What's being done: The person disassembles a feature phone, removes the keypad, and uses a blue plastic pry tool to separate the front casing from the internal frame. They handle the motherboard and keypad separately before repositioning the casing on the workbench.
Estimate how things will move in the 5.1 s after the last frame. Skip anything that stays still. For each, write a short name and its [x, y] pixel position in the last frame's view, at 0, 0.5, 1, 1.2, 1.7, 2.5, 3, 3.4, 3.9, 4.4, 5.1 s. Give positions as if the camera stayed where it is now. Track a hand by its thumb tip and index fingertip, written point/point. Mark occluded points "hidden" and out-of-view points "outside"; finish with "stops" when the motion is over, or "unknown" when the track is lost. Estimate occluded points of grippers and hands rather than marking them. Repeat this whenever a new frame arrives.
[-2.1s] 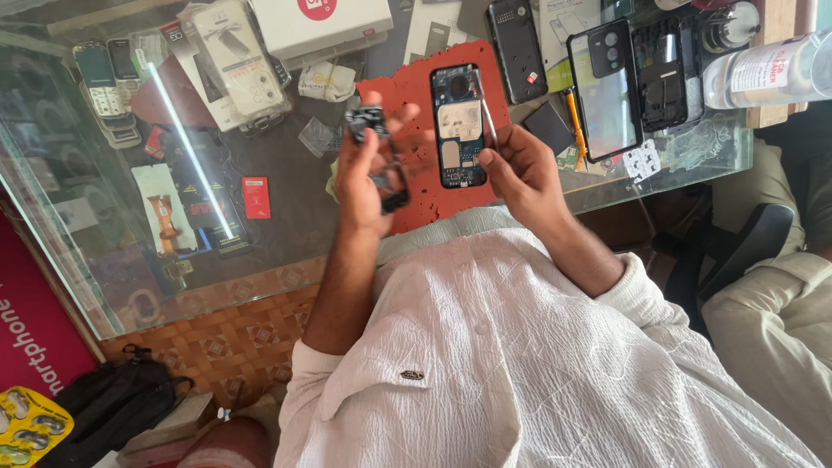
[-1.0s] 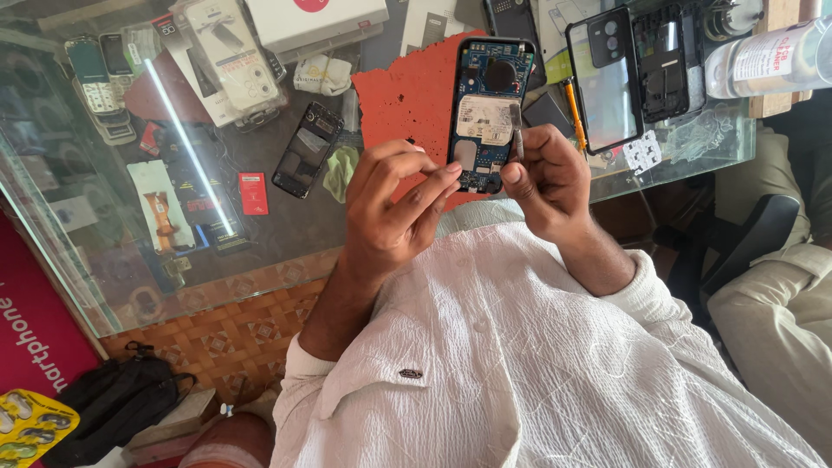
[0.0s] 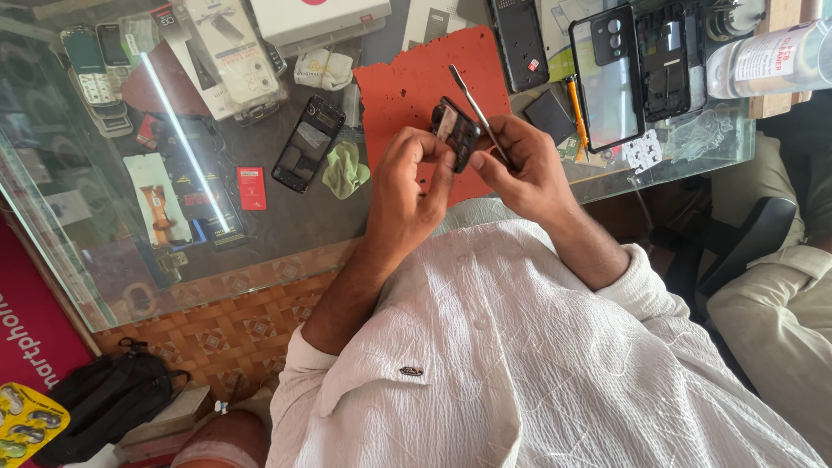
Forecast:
blue phone motherboard with screen: [452, 133] [457, 129] [428, 136] [389, 129] [421, 144] [470, 153] [467, 153] [465, 173] [437, 150] [425, 140] [432, 157]
black front phone casing with white keypad: [456, 134] [461, 129] [476, 130] [489, 116] [447, 71] stops
white keypad dome sheet: hidden hidden [421, 147] [367, 134] [390, 154] [442, 171] [439, 171] [450, 200] [453, 184] [448, 170] [476, 168]
thin metal pry tool: [480, 114] [482, 119] [514, 99] [542, 78] [500, 75] [519, 68] [523, 68] [494, 82] [517, 137] [454, 200] [507, 130]
left hand: [453, 158]/[444, 160] [461, 161]/[449, 159] [408, 155]/[416, 160] [352, 147]/[374, 128] [372, 171]/[397, 147] [450, 171]/[437, 162] [431, 168]/[438, 159] [430, 160]/[457, 176] [433, 180]/[443, 117] [439, 180]/[424, 109] [428, 195]/[436, 123]
right hand: [470, 158]/[473, 138] [463, 168]/[474, 105] [504, 138]/[503, 109] [528, 126]/[527, 97] [501, 112]/[490, 98] [506, 127]/[499, 117] [504, 131]/[498, 115] [493, 136]/[473, 111] [494, 172]/[498, 163] [467, 205]/[469, 193] [514, 155]/[519, 155]

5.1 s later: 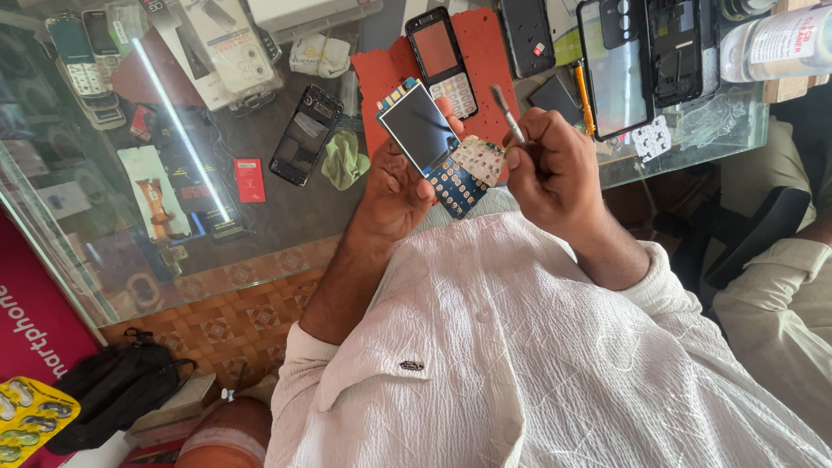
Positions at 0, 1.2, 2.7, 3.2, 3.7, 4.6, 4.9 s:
blue phone motherboard with screen: [433, 148] [434, 103] [464, 84] [459, 84] [460, 84] [458, 135] [455, 135]
white keypad dome sheet: [478, 160] [496, 136] [547, 148] stops
thin metal pry tool: [511, 120] [538, 99] [535, 173] [557, 137] [556, 133] [579, 73] [580, 79]
left hand: [428, 188]/[437, 113] [405, 157]/[467, 65] [445, 112]/[475, 56] [443, 111]/[475, 54] [442, 113]/[474, 56] [430, 174]/[493, 88] [451, 177]/[474, 77]
right hand: [518, 146]/[524, 146] [528, 134]/[523, 136] [544, 181]/[548, 159] [561, 157]/[571, 144] [556, 159]/[563, 136] [576, 114]/[581, 98] [535, 157]/[546, 129]

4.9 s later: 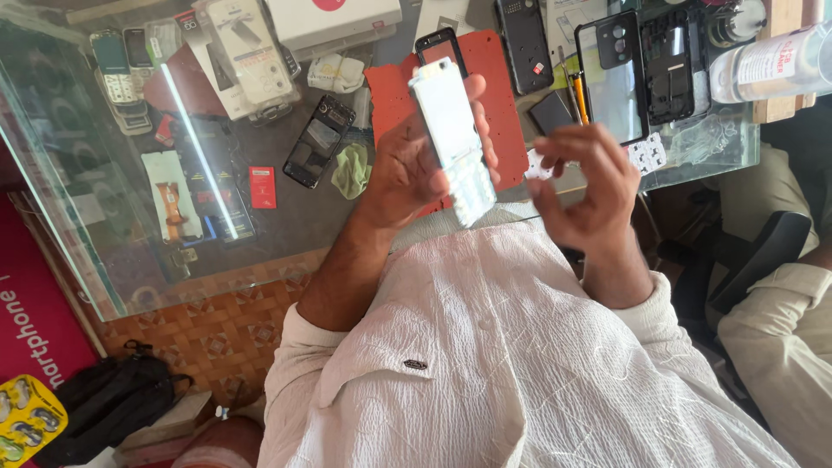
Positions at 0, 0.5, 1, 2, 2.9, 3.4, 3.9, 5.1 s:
blue phone motherboard with screen: [454, 143] [475, 129] [502, 167] [477, 138] [491, 92] [495, 92] [497, 100] [507, 115]
left hand: [449, 181]/[472, 91] [455, 159]/[442, 103] [465, 224]/[456, 148] [453, 174]/[421, 105] [463, 120]/[470, 58] [467, 122]/[475, 58] [475, 128]/[477, 60] [480, 153]/[489, 91]
right hand: [530, 168]/[541, 142] [528, 182]/[514, 173] [539, 231]/[527, 208] [542, 234]/[545, 175] [531, 177]/[526, 144] [514, 175]/[500, 165] [525, 176]/[509, 176] [526, 185]/[511, 182]

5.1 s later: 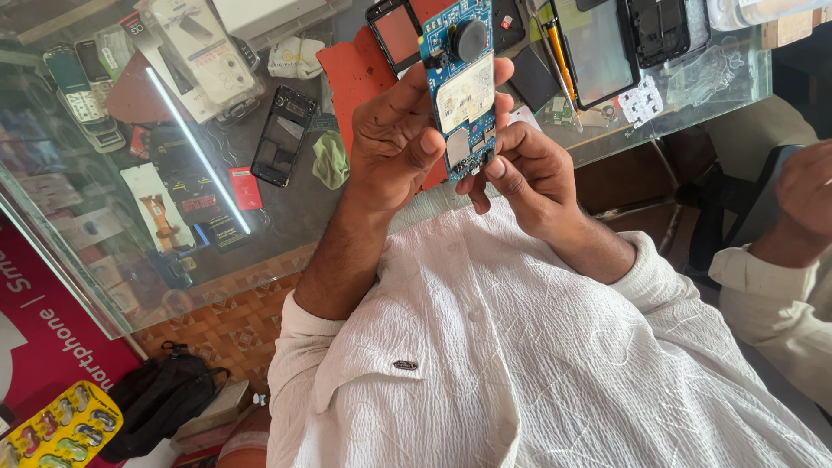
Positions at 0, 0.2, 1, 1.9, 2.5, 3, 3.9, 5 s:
blue phone motherboard with screen: [464, 91] [466, 89] [803, 102] hidden hidden hidden hidden hidden
black front phone casing with white keypad: [398, 36] [398, 36] [398, 36] [418, 75] [418, 80] [419, 82] [426, 80] [425, 77]
left hand: [438, 140]/[433, 70] [436, 129]/[444, 56] [400, 72]/[377, 47] [451, 145]/[393, 27] [454, 156]/[392, 27] [454, 158]/[389, 28] [455, 157]/[394, 27] [456, 139]/[405, 72]
right hand: [499, 163]/[483, 161] [503, 170]/[484, 163] [742, 121]/[726, 108] [585, 85]/[594, 78] [563, 97]/[571, 89] [539, 108]/[551, 98] [529, 127]/[531, 109] [531, 125]/[538, 112]

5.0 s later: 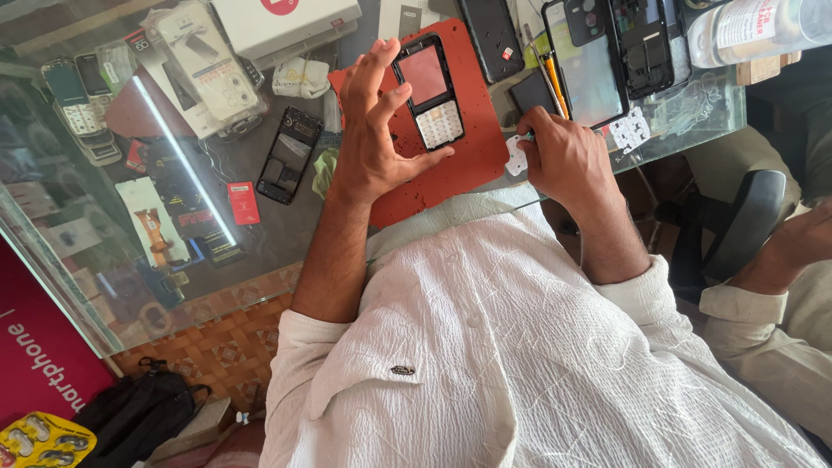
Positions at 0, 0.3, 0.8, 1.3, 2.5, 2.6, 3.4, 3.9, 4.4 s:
left hand: [452, 152]/[408, 88] [457, 157]/[406, 94] [464, 163]/[391, 84] [460, 160]/[396, 67] [464, 161]/[391, 74] [464, 166]/[391, 77] [463, 177]/[429, 103] [460, 168]/[428, 113] [458, 164]/[434, 117]

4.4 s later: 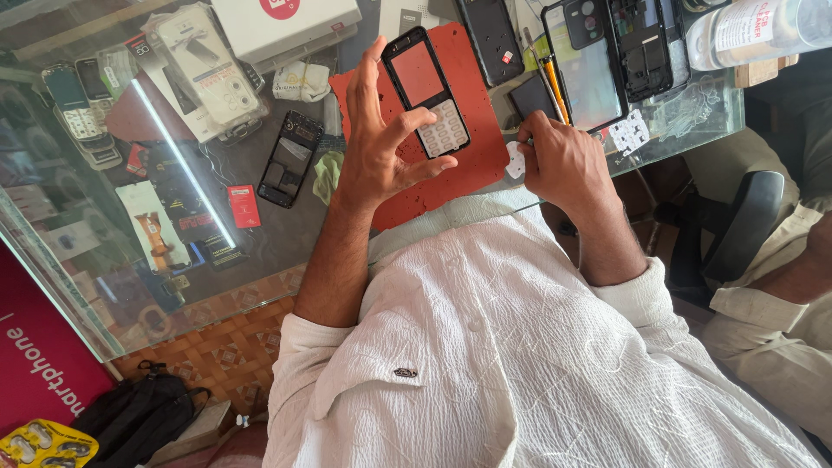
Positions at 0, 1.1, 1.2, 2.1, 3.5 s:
left hand: [456, 165]/[432, 119] [457, 158]/[434, 112] [457, 157]/[433, 111] [460, 144]/[413, 80] [461, 160]/[410, 62]
right hand: [524, 146]/[530, 137] [524, 148]/[530, 136] [524, 148]/[530, 137] [526, 147]/[532, 135] [607, 111]/[643, 96]

